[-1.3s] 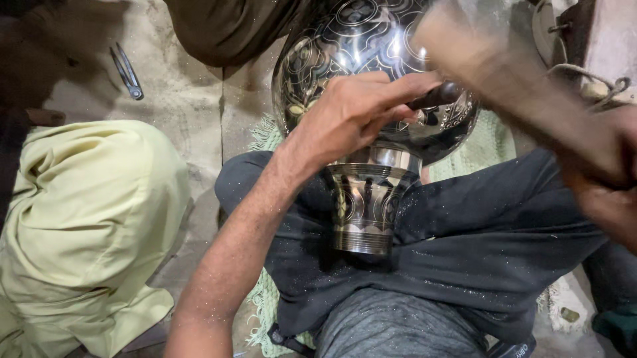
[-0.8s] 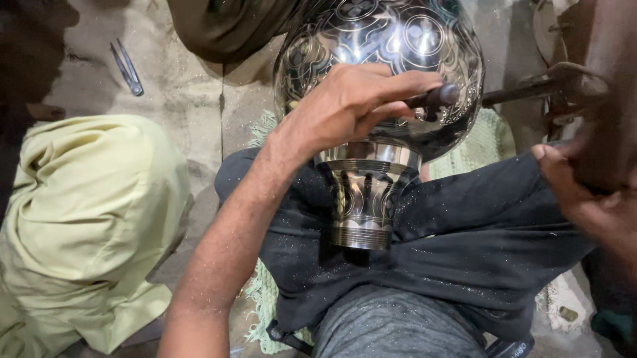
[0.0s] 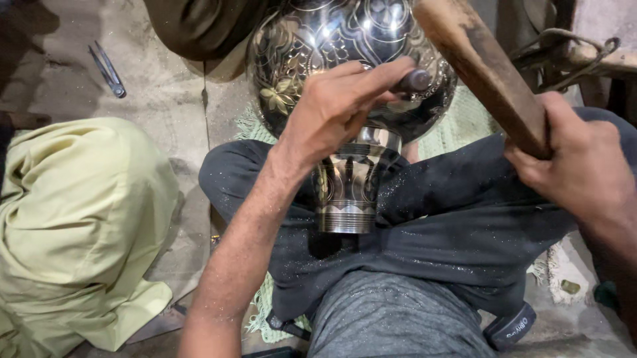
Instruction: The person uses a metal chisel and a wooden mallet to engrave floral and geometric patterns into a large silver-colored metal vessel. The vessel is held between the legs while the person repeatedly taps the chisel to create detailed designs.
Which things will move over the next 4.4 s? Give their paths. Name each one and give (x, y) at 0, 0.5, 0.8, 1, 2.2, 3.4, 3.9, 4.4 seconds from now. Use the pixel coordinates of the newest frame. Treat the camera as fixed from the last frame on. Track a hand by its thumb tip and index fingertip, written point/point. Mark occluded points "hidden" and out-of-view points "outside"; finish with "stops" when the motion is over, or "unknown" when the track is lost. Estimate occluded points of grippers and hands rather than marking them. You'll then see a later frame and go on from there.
dark metal chisel: (408, 83) (401, 88) (411, 89) (410, 91) (424, 94) (418, 65) (384, 74) (355, 92)
wooden stick mallet: (486, 72) (466, 94) (519, 91) (578, 92) (515, 87) (561, 91) (526, 104) (526, 106)
left hand: (385, 91)/(404, 63) (385, 91)/(408, 61) (386, 96)/(411, 67) (377, 95)/(409, 72) (395, 102)/(425, 75) (403, 89)/(416, 52) (384, 94)/(383, 63) (365, 98)/(361, 86)
right hand: (510, 142)/(528, 110) (504, 144)/(528, 122) (501, 144)/(523, 127) (503, 146)/(521, 131) (517, 141)/(535, 136) (510, 141)/(528, 104) (507, 137)/(523, 101) (509, 133)/(519, 89)

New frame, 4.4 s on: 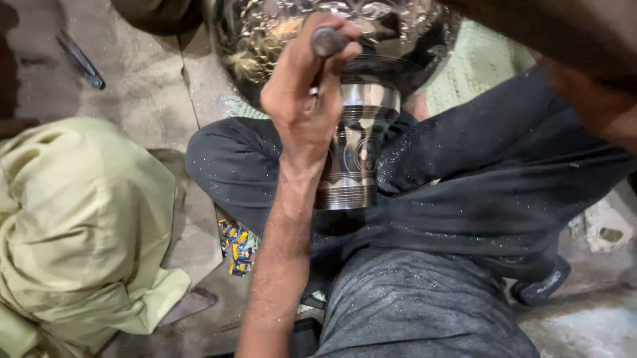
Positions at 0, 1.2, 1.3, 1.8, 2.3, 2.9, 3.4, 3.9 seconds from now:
dark metal chisel: (327, 44) (165, 193) (181, 212) (215, 235) (222, 170) outside outside outside
wooden stick mallet: (557, 30) (483, 121) (470, 191) (440, 219) (432, 204) (569, 54) outside outside
left hand: (343, 49)/(333, 34) (182, 181)/(156, 177) (198, 204)/(176, 199) (228, 225)/(216, 221) (244, 173)/(219, 151) outside outside outside
right hand: (534, 70)/(547, 6) (535, 179)/(531, 153) (523, 192)/(515, 188) (488, 221)/(457, 205) (497, 203)/(466, 191) (564, 113)/(550, 79) outside outside

